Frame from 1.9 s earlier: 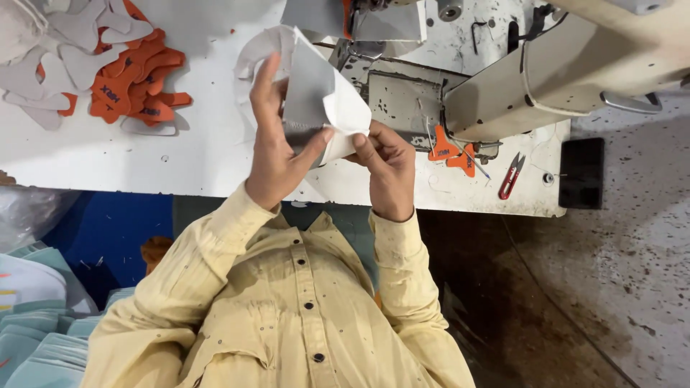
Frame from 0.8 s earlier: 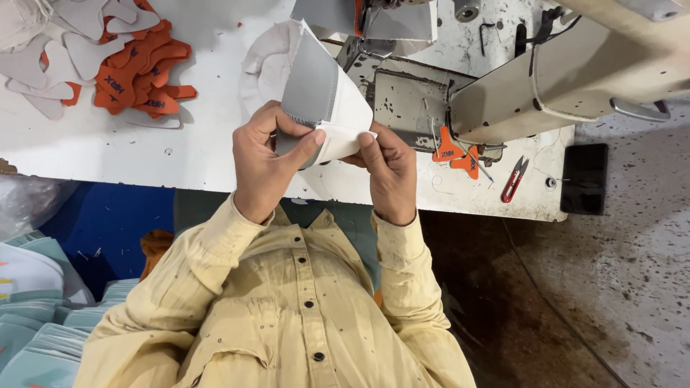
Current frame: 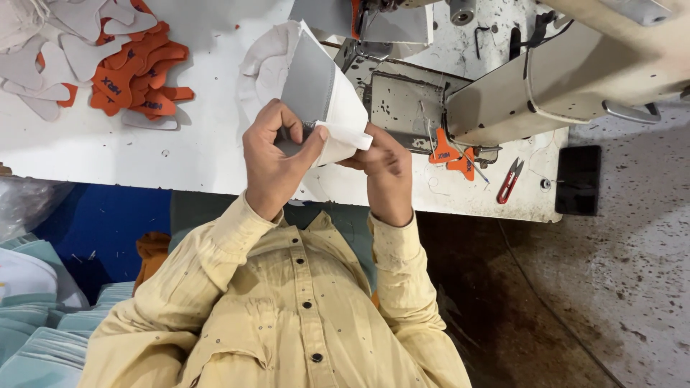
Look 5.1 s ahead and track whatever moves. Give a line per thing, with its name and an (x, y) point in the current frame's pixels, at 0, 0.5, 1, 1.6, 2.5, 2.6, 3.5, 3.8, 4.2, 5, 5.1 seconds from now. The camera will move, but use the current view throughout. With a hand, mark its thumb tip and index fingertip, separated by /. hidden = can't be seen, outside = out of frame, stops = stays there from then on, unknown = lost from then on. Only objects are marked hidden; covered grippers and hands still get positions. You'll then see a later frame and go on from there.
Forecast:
grey and white shoe upper: (315, 95) (316, 98) (319, 95) (314, 105) (327, 95) (329, 94) (328, 89) (327, 89) (327, 89) (320, 106) (320, 108)
orange HRX patch: hidden hidden hidden (109, 86) (333, 143) (339, 136) (335, 130) (335, 130) (335, 131) (335, 143) (331, 147)
left hand: (323, 129)/(292, 142) (319, 137)/(299, 140) (328, 129)/(300, 139) (130, 98)/(99, 97) (324, 137)/(330, 125) (330, 134)/(338, 116) (333, 127)/(322, 116) (332, 129)/(322, 114) (331, 131)/(323, 117) (330, 153)/(320, 127) (327, 150)/(315, 136)
right hand: (375, 154)/(353, 127) (358, 139)/(347, 127) (347, 138)/(350, 130) (347, 136)/(349, 132) (356, 134)/(356, 129) (357, 134)/(356, 127) (355, 137)/(355, 123) (354, 136)/(354, 125) (353, 138)/(354, 126) (347, 148)/(354, 129) (343, 151)/(355, 129)

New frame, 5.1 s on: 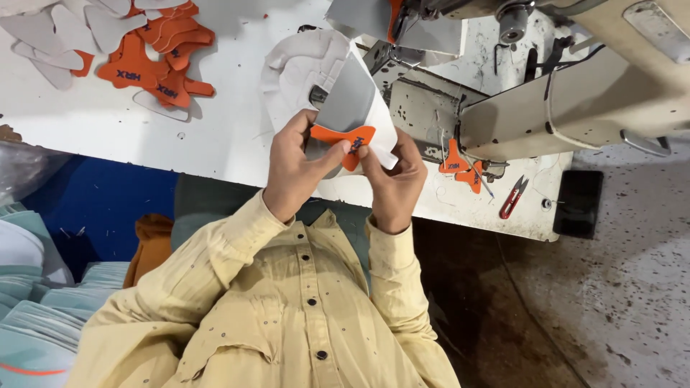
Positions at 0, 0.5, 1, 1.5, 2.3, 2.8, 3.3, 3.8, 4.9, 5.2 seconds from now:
grey and white shoe upper: (345, 102) (338, 134) (388, 177) (389, 75) (393, 62) (390, 53) (385, 49) (366, 39) (370, 61) (363, 70)
orange HRX patch: (351, 142) (336, 166) (382, 172) (385, 66) (389, 44) (389, 15) (388, 7) (379, 4) (371, 37) (362, 51)
left hand: (348, 145)/(337, 130) (330, 161)/(324, 124) (380, 177)/(383, 133) (373, 72)/(373, 16) (370, 47)/outside (384, 6)/outside (381, 8)/outside (356, 16)/outside (368, 53)/(349, 12) (367, 62)/(346, 28)
right hand: (363, 148)/(376, 127) (370, 161)/(406, 122) (421, 204)/(388, 157) (437, 105)/(399, 52) (431, 96)/(411, 55) (414, 94)/(411, 37) (399, 90)/(406, 36) (428, 60)/(415, 34) (425, 29)/(434, 33) (410, 28)/(407, 11)

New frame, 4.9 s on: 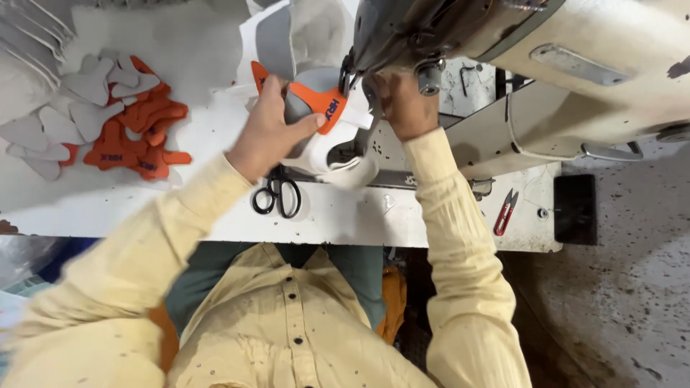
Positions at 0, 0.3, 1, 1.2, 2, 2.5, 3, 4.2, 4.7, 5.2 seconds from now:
grey and white shoe upper with orange patch: (275, 48) (275, 48) (275, 48) (275, 48) (259, 88) (221, 109) outside hidden hidden hidden
orange HRX patch: (325, 103) (322, 113) (325, 96) (326, 94) (325, 99) (325, 99) (325, 99) (326, 74) (322, 67) (321, 73)
black scissors: (277, 183) (277, 183) (256, 203) (252, 207) (289, 212) (283, 192) (294, 183) (309, 186) stops
left hand: (322, 120)/(301, 87) (323, 127)/(300, 101) (328, 108)/(299, 99) (330, 108)/(300, 95) (242, 96)/(229, 89) (193, 114)/(182, 107) (272, 16)/(273, 6) (333, 86)/(330, 70) (331, 79)/(322, 70) (281, 86)/(273, 69)
right hand: (379, 84)/(387, 87) (370, 80)/(364, 66) (397, 149)/(395, 140) (292, 213)/(292, 197) (297, 238)/(301, 225) (284, 206)/(297, 200) (313, 209)/(307, 199) (349, 154)/(346, 125) (369, 133)/(362, 104) (367, 130)/(364, 103)

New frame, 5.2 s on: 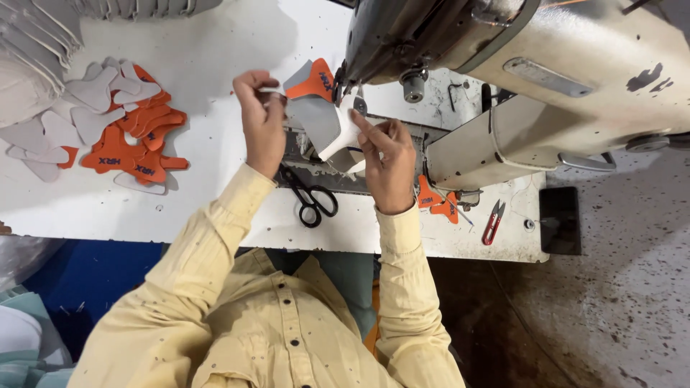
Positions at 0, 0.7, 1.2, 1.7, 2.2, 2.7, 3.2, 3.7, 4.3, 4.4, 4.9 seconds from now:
grey and white shoe upper: (323, 116) (332, 117) (334, 119) (342, 96) (345, 83) (333, 103) stops
grey and white shoe upper: hidden hidden hidden hidden hidden outside outside (304, 182) (323, 181) (327, 184) (312, 181)
orange HRX patch: (316, 82) (318, 112) (335, 118) (333, 89) (330, 66) (341, 80) stops
black scissors: (302, 190) (302, 190) (302, 190) (302, 190) (302, 190) (286, 200) (289, 202) (286, 169) stops
left hand: (279, 95)/(271, 79) (302, 149)/(305, 128) (339, 160)/(340, 133) (312, 120)/(314, 104) (310, 100)/(310, 91) (184, 110)/(137, 77) outside (262, 187)/(250, 175) (335, 206)/(306, 170) (337, 217)/(301, 177) (313, 208)/(301, 212)
right hand: (361, 136)/(357, 110) (374, 137)/(351, 114) (386, 109)/(362, 95) (376, 109)/(375, 113) (521, 163)/(550, 158) (304, 220)/(308, 196) (314, 210)/(307, 202) (342, 215)/(347, 202) (349, 211)/(343, 201) (349, 208)/(341, 200) (348, 212)/(334, 203)

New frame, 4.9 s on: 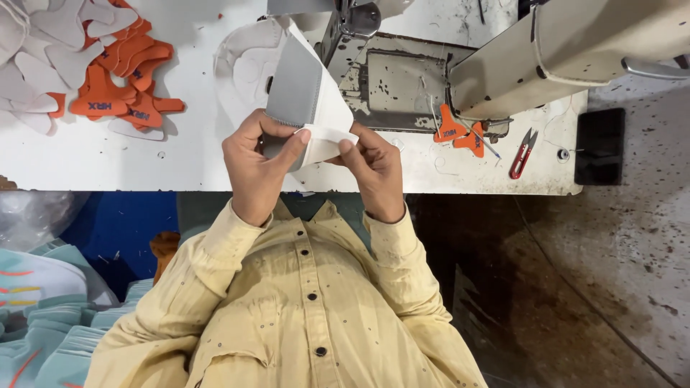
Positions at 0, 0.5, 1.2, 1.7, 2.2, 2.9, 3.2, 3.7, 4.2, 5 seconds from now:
grey and white shoe upper: (296, 92) (291, 96) (285, 88) (271, 101) (282, 100) (298, 88) (299, 85) (296, 82) (293, 84) (274, 91)
orange HRX patch: hidden hidden hidden (88, 89) (79, 105) (299, 128) (309, 119) (311, 119) (310, 121) (309, 131)
left hand: (305, 133)/(291, 139) (304, 134)/(278, 137) (303, 128)/(278, 141) (111, 100)/(62, 88) (101, 100)/(82, 109) (298, 129)/(280, 117) (312, 127)/(291, 115) (313, 127)/(292, 115) (309, 129)/(290, 117) (305, 140)/(294, 120)
right hand: (346, 140)/(331, 131) (347, 139)/(331, 133) (326, 139)/(325, 126) (328, 134)/(328, 131) (332, 126)/(333, 124) (338, 121)/(337, 118) (336, 123)/(334, 117) (336, 124)/(334, 117) (332, 126)/(331, 115) (321, 135)/(325, 124)

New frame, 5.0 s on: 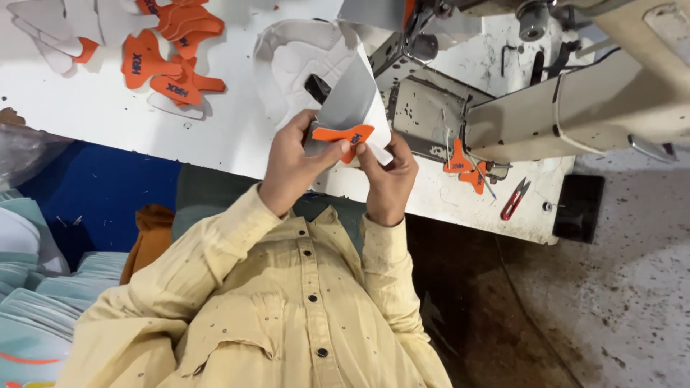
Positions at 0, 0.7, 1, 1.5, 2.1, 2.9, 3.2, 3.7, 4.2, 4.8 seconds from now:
grey and white shoe upper: (340, 95) (359, 161) (387, 179) (392, 90) (400, 64) (405, 57) (412, 45) (412, 36) (401, 26) (384, 36)
orange HRX patch: (349, 138) (358, 202) (370, 182) (388, 85) (395, 60) (397, 43) (399, 24) (395, 15) (388, 5) (387, 6)
left hand: (346, 145)/(337, 125) (350, 205)/(364, 162) (366, 188)/(369, 142) (381, 91)/(387, 34) (390, 59)/(398, 0) (382, 35)/outside (393, 13)/outside (395, 12)/outside outside (377, 9)/outside
right hand: (359, 144)/(364, 134) (394, 187)/(411, 158) (417, 208)/(380, 164) (425, 117)/(406, 69) (448, 97)/(416, 42) (436, 97)/(428, 58) (416, 104)/(419, 47) (395, 86)/(415, 31) (413, 73)/(422, 26) (447, 71)/(428, 31)

